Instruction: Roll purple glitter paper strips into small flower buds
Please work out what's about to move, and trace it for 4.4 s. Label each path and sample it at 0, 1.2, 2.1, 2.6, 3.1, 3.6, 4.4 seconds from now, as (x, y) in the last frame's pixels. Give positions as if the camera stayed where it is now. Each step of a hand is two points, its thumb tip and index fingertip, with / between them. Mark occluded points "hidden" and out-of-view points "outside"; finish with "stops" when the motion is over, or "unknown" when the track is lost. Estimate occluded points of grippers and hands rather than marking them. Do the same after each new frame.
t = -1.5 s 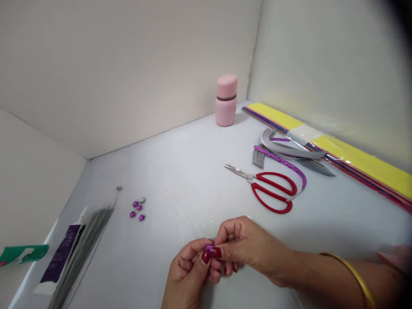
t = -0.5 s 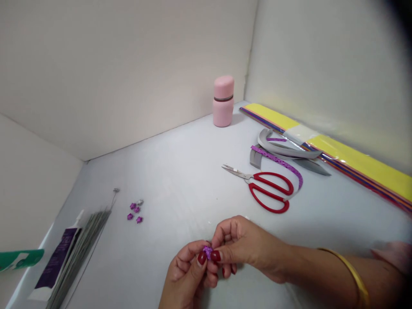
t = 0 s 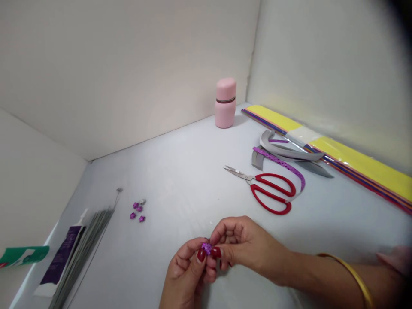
right hand: (211, 254)/(213, 247) (210, 252)/(211, 253) (210, 251)/(214, 257) (210, 245)/(215, 258) (212, 255)/(217, 258) (210, 265)/(213, 262) (211, 253)/(215, 259)

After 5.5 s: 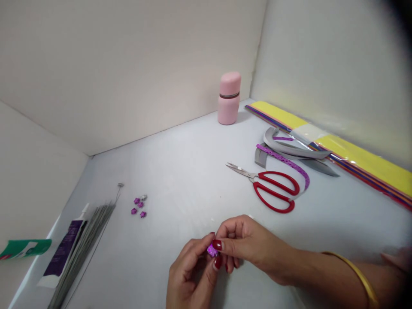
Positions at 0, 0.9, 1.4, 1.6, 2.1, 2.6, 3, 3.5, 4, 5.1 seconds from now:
left hand: (216, 259)/(214, 236) (211, 250)/(209, 239) (214, 259)/(213, 250) (214, 258)/(213, 251) (209, 255)/(205, 253) (215, 257)/(220, 265) (213, 256)/(215, 256) (210, 258)/(215, 256) (211, 255)/(210, 245) (204, 255)/(206, 244)
right hand: (212, 246)/(219, 253) (210, 249)/(215, 250) (211, 253)/(217, 256) (214, 256)/(217, 255) (212, 244)/(216, 251) (214, 242)/(218, 250) (214, 251)/(218, 256) (209, 251)/(217, 256) (211, 243)/(215, 252) (208, 249)/(214, 259)

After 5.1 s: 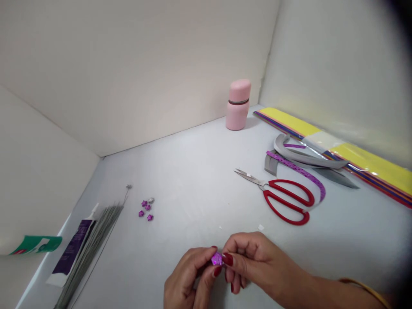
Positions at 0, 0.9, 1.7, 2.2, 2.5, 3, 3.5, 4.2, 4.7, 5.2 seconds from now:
small folded purple glitter paper strip: (217, 259) (218, 256) (217, 256) (216, 256) (218, 257) (216, 255) (219, 256) (220, 258) (221, 259) (224, 264)
right hand: (219, 259)/(224, 270) (221, 261)/(227, 266) (220, 254)/(225, 269) (219, 260)/(222, 267) (219, 258)/(225, 266) (222, 257)/(222, 254) (223, 262)/(227, 253) (225, 260)/(225, 248) stops

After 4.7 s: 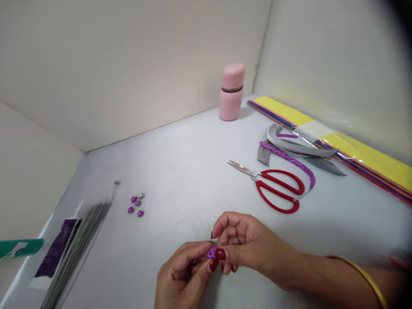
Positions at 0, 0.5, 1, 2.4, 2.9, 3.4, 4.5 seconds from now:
left hand: (215, 261)/(212, 249) (219, 264)/(218, 252) (216, 262)/(217, 249) (213, 264)/(215, 250) (213, 262)/(217, 254) (209, 261)/(207, 241) (213, 264)/(218, 258)
right hand: (214, 255)/(216, 241) (215, 253)/(215, 243) (214, 254)/(208, 234) (212, 253)/(221, 262) (220, 260)/(223, 268) (210, 255)/(218, 260) (213, 260)/(221, 278)

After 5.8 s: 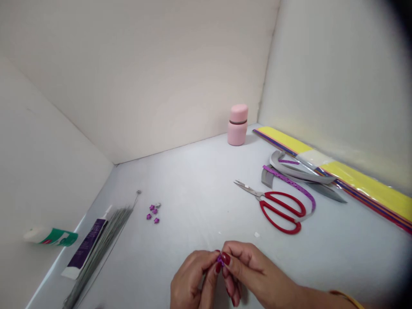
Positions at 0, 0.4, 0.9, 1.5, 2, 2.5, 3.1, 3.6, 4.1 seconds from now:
left hand: (217, 265)/(223, 259) (216, 257)/(221, 257) (215, 257)/(217, 258) (214, 255)/(218, 257) (217, 256)/(220, 276) (216, 258)/(220, 276) (217, 265)/(221, 260) (218, 267)/(222, 255) (213, 266)/(222, 261)
right hand: (223, 252)/(227, 277) (218, 255)/(226, 275) (219, 259)/(224, 282) (218, 259)/(225, 278) (220, 255)/(230, 273) (218, 258)/(225, 275) (218, 251)/(224, 261) (220, 255)/(226, 266) (220, 257)/(224, 267)

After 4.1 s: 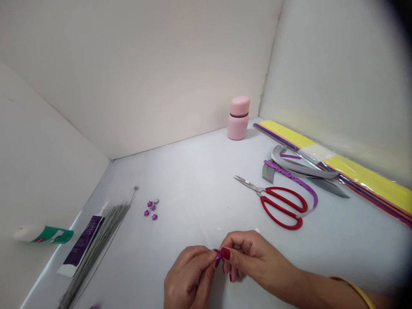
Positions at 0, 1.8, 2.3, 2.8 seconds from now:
right hand: (220, 255)/(224, 265) (225, 244)/(225, 273) (224, 259)/(228, 281) (234, 272)/(231, 283)

